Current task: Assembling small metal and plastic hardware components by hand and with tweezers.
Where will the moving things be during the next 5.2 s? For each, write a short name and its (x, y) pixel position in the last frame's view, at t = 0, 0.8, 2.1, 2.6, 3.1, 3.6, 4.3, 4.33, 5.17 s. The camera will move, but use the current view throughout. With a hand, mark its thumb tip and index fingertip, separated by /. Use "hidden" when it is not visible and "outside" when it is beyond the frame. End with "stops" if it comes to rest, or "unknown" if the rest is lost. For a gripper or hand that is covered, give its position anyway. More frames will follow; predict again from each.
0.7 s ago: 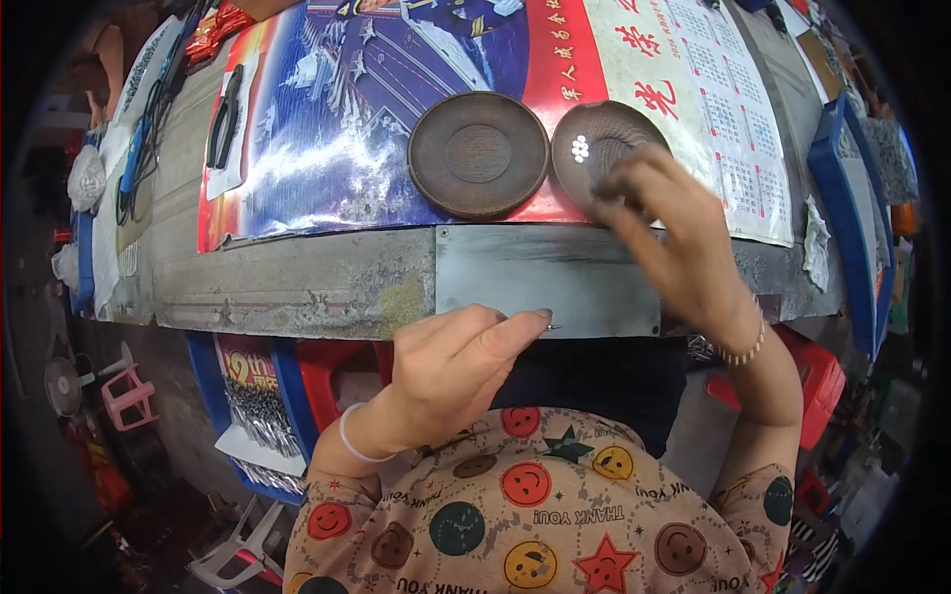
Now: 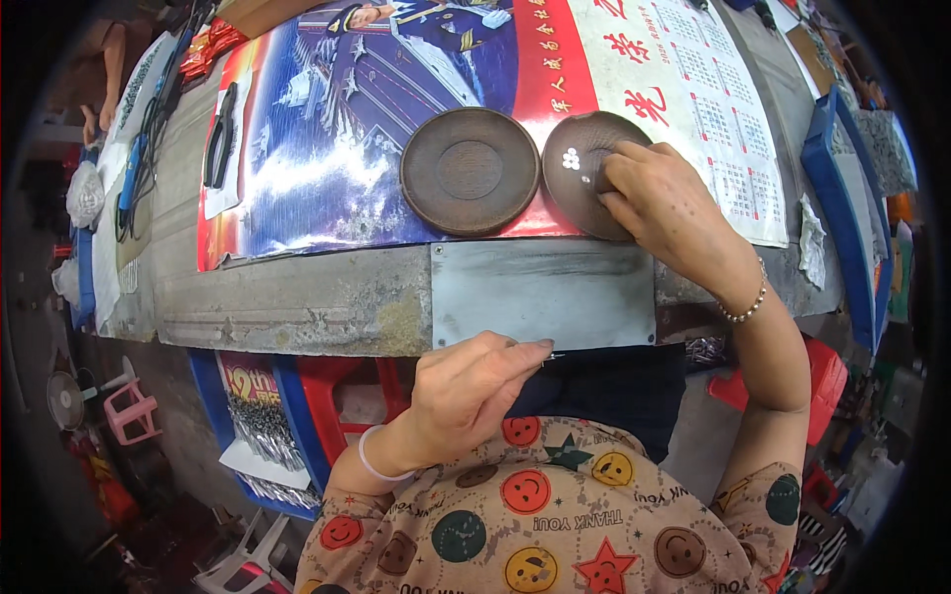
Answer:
small metal hardware component: (551, 355) (570, 369) (594, 343) (597, 345) (609, 353) (612, 379) (587, 375) (583, 376) (526, 359)
tiny white plastic washer: (585, 180) hidden (609, 352) (599, 352) (607, 359) (615, 383) (590, 378) (585, 379) (530, 356)
left hand: (526, 366)/(542, 345) (546, 374)/(564, 354) (575, 361)/(586, 335) (579, 377)/(591, 340) (589, 389)/(603, 357) (591, 412)/(604, 389) (573, 408)/(586, 358) (573, 405)/(585, 359) (496, 377)/(514, 355)
right hand: (613, 198)/(627, 192) (592, 158)/(594, 152) (606, 355)/(629, 346) (590, 358)/(614, 349) (602, 363)/(624, 357) (596, 391)/(618, 376) (611, 318)/(671, 275) (604, 346)/(671, 299) (652, 323)/(698, 272)

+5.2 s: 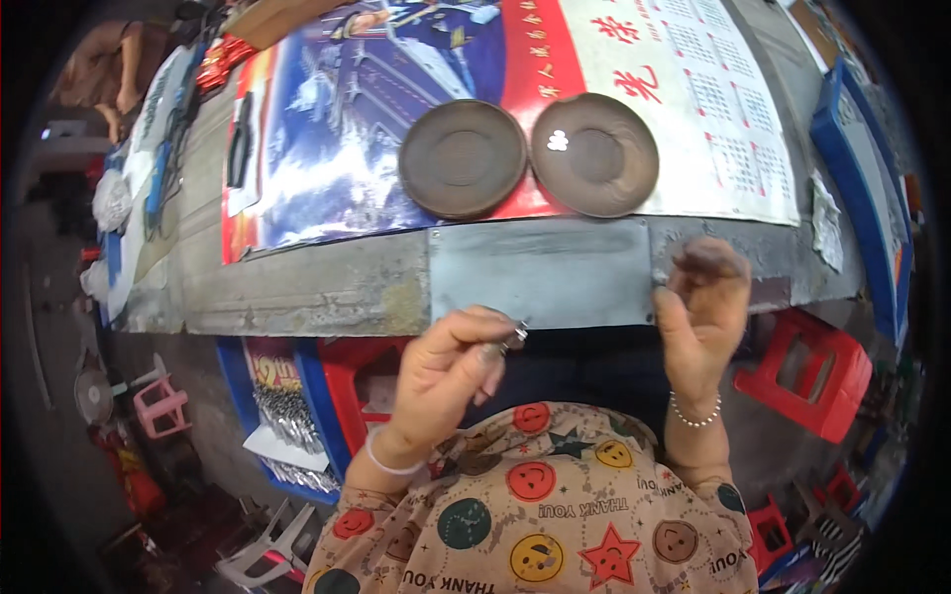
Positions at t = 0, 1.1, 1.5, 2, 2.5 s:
small metal hardware component: (516, 337) (489, 257) (538, 250) (491, 276) (504, 347)
tiny white plastic washer: (522, 334) hidden hidden hidden (506, 353)
left hand: (487, 354)/(504, 332) (443, 286)/(481, 259) (484, 271)/(519, 245) (463, 303)/(482, 262) (484, 377)/(493, 339)
right hand: (646, 302)/(693, 247) (515, 392)/(528, 379) (516, 390)/(528, 377) (514, 419)/(523, 399) (509, 365)/(521, 348)

